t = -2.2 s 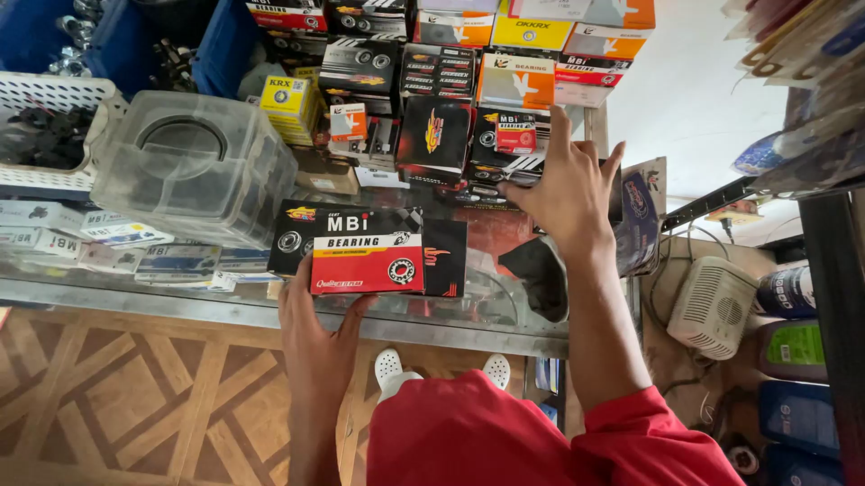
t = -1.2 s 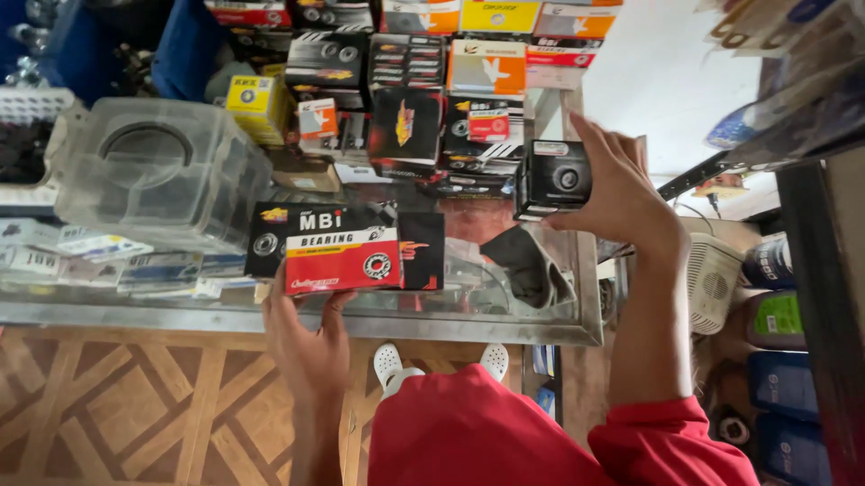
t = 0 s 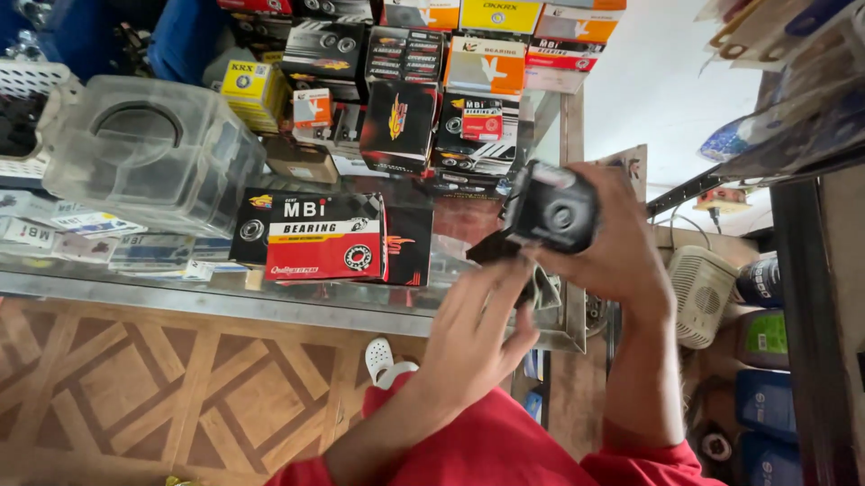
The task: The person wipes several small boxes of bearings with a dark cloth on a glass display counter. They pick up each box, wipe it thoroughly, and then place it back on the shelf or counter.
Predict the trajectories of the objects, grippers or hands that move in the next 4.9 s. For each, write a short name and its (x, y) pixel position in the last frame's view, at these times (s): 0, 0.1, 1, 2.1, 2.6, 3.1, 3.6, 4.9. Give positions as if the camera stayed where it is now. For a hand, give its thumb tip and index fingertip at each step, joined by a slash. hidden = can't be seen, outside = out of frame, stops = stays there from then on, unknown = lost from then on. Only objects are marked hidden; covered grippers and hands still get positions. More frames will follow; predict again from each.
small black bearing box: (554, 207) (516, 230) (476, 279) (488, 306) hidden hidden hidden hidden
small black bearing box: (516, 210) (516, 210) (534, 199) (489, 252) (468, 245) (465, 246) (492, 253) (524, 304)
dark cloth: (497, 251) (497, 251) (497, 251) (600, 236) (489, 239) (482, 242) (552, 255) hidden
left hand: (526, 309)/(530, 263) (505, 339)/(508, 307) (470, 328)/(472, 290) (477, 263)/(461, 218) (468, 249)/(453, 215) (466, 256)/(458, 218) (509, 308)/(452, 210) (533, 366)/(498, 247)
right hand: (530, 253)/(566, 171) (502, 276)/(527, 188) (525, 235)/(555, 163) (612, 242)/(628, 231) (483, 274)/(484, 218) (452, 295)/(479, 208) (576, 259)/(570, 230) (562, 259)/(517, 263)

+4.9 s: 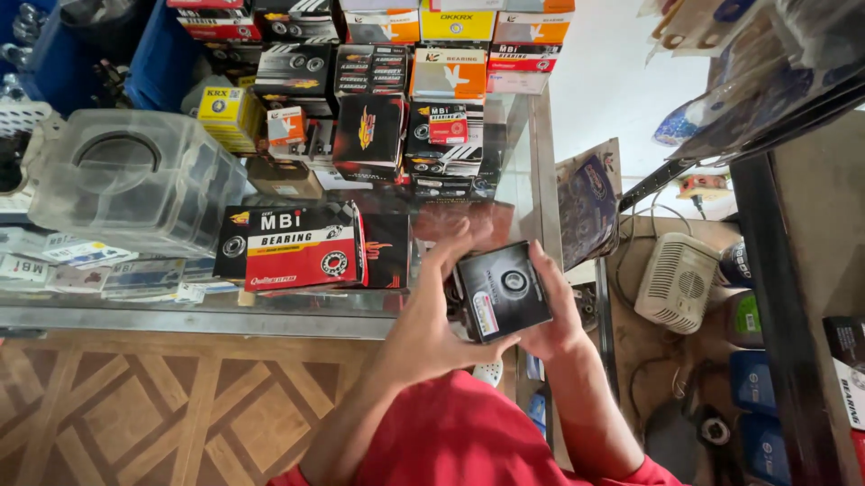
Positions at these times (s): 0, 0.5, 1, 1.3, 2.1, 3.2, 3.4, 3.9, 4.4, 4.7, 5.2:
small black bearing box: (501, 290) (507, 271) (498, 270) (483, 241) (487, 257) (496, 278) (497, 279) (475, 269) (503, 272) (501, 288) (502, 278)
dark cloth: hidden (508, 202) (512, 254) (514, 287) (508, 304) (485, 218) (482, 226) (522, 270) (525, 209) (531, 228) (549, 235)
left hand: (510, 347)/(470, 234) (541, 303)/(470, 241) (507, 314)/(457, 214) (494, 284)/(455, 206) (496, 299)/(463, 219) (522, 324)/(464, 243) (507, 326)/(459, 216) (496, 295)/(432, 225) (516, 320)/(470, 223) (519, 323)/(460, 241) (531, 329)/(469, 240)
right hand: (539, 247)/(496, 254) (588, 267)/(512, 225) (540, 238)/(509, 234) (536, 228)/(484, 222) (525, 271)/(491, 241) (528, 255)/(510, 232) (530, 234)/(508, 233) (519, 302)/(511, 252) (549, 265)/(546, 218) (549, 289)/(541, 264) (549, 321)/(531, 275)

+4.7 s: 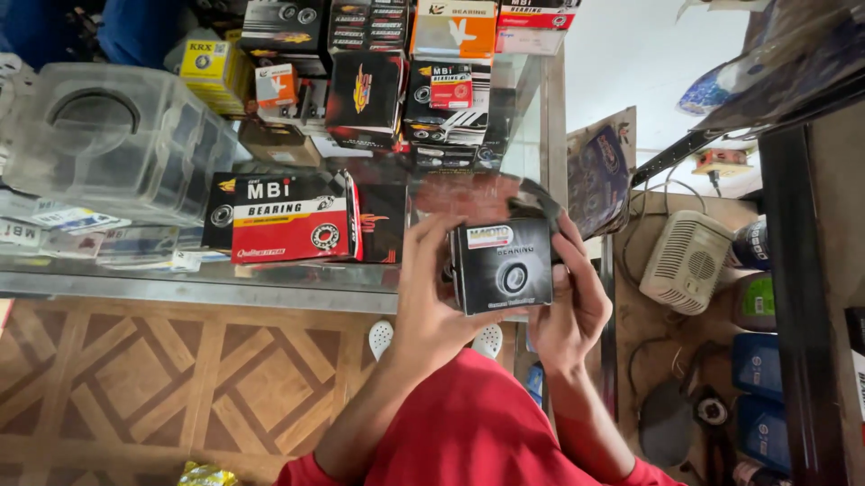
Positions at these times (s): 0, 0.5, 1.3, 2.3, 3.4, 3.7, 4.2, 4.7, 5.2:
small black bearing box: hidden hidden hidden (461, 259) (461, 259) (461, 259) (461, 259) (477, 255) (482, 268)
small black bearing box: (503, 266) (510, 266) (535, 225) (531, 58) (528, 54) (526, 64) stops
dark cloth: (538, 205) (558, 214) (593, 228) (575, 87) (553, 99) (568, 117) (576, 144) (610, 162) (464, 239)
left hand: (520, 310)/(459, 219) (533, 318)/(470, 218) (543, 281)/(501, 185) (490, 375)/(471, 367) (476, 289)/(474, 228) (471, 290)/(476, 227) (484, 304)/(475, 236) (474, 303)/(460, 212) (488, 306)/(465, 224)
right hand: (554, 273)/(548, 245) (553, 306)/(535, 256) (545, 292)/(584, 167) (549, 107)/(558, 38) (522, 101)/(550, 45) (563, 86)/(575, 65) (591, 137)/(593, 136) (631, 125)/(623, 141) (498, 274)/(474, 226)

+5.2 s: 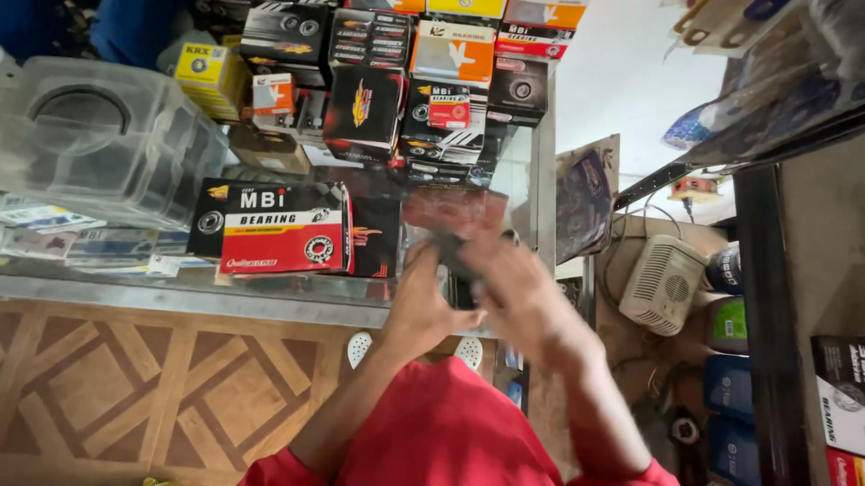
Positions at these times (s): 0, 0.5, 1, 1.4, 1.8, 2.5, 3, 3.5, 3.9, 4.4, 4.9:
small black bearing box: (472, 281) (475, 268) (483, 282) (489, 273) (487, 259) (495, 271) (485, 278) (480, 272) (496, 268) (496, 259) (495, 267)
dark cloth: (457, 252) (476, 279) (505, 223) (523, 228) (544, 248) (546, 216) (544, 247) (536, 237) (536, 236) (555, 250) (547, 260)
left hand: (477, 318)/(457, 237) (483, 313)/(455, 235) (503, 331)/(452, 245) (510, 320)/(466, 237) (501, 289)/(458, 232) (483, 311)/(465, 240) (475, 302)/(466, 237) (453, 284)/(458, 232) (465, 266)/(466, 217) (528, 318)/(471, 225) (500, 311)/(463, 244)
right hand: (489, 288)/(467, 240) (493, 324)/(475, 277) (531, 277)/(516, 248) (511, 303)/(526, 254) (510, 298)/(523, 266) (542, 281)/(540, 247) (533, 295)/(531, 267) (527, 294)/(533, 257) (507, 334)/(547, 226) (511, 317)/(562, 244) (565, 311)/(554, 237)

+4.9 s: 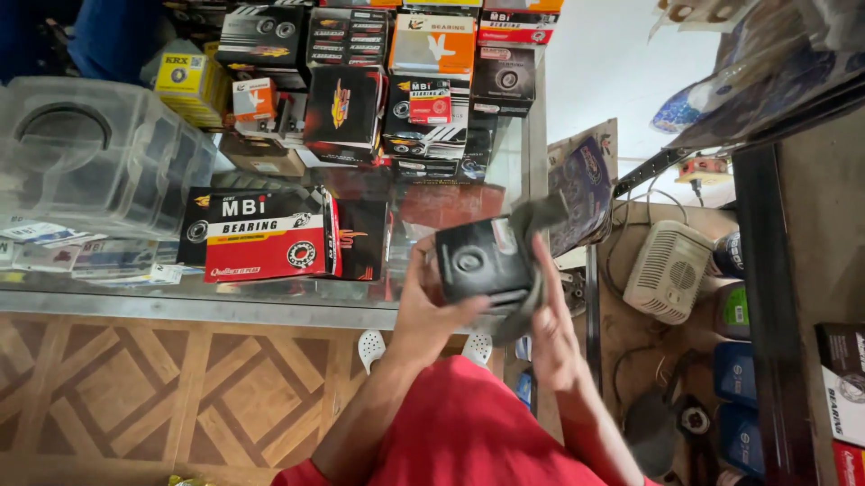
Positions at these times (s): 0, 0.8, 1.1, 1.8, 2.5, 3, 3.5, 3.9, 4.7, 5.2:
small black bearing box: (484, 265) (479, 282) (484, 279) (508, 275) (471, 277) (484, 283) (488, 291) (478, 279) (464, 261) (481, 243)
dark cloth: (532, 257) (481, 240) (517, 253) (548, 245) (508, 274) (495, 247) (491, 253) (511, 266) (518, 312) (504, 276)
left hand: (488, 310)/(450, 243) (415, 267)/(459, 252) (424, 266)/(463, 252) (486, 290)/(464, 236) (486, 320)/(461, 250) (483, 306)/(463, 246) (470, 287)/(462, 229) (503, 327)/(459, 242) (482, 311)/(415, 217) (481, 303)/(430, 173)
right hand: (551, 309)/(541, 231) (521, 297)/(513, 271) (537, 293)/(526, 263) (518, 310)/(542, 275) (554, 289)/(508, 232) (536, 265)/(505, 221) (537, 293)/(507, 228) (546, 281)/(506, 233) (536, 259)/(495, 267) (531, 292)/(511, 190)

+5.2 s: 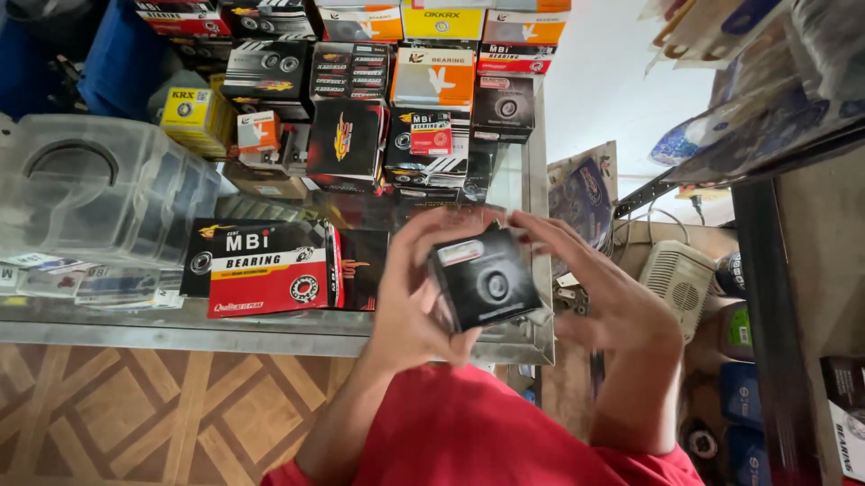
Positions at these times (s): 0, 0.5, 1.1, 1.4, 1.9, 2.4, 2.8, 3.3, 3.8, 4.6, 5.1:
small black bearing box: (485, 278) (532, 219) (537, 117) (518, 107) (521, 96) (519, 87) (518, 85) (500, 79) stops
dark cloth: (508, 305) (493, 270) stops
red and black MBi bearing box: (269, 267) (269, 267) (269, 267) (269, 267) (269, 267) (269, 267) (269, 267) (269, 267) (269, 267) (266, 263) (347, 256)
left hand: (486, 342)/(434, 210) (511, 275)/(506, 170) (479, 150)/(534, 56) (472, 132)/(490, 92) (487, 113)/(491, 100) (475, 97)/(486, 102) (473, 107)/(479, 107) (393, 99)/(393, 55) (239, 335)/(163, 215) (258, 327)/(211, 213) (359, 320)/(300, 214)
right hand: (536, 328)/(515, 223) (535, 269)/(553, 180) (536, 162)/(558, 83) (517, 147)/(544, 72) (517, 136)/(542, 85) (518, 131)/(544, 88) (519, 127)/(546, 86) (531, 145)/(547, 101) (356, 334)/(335, 220) (313, 314)/(321, 198) (429, 329)/(442, 235)

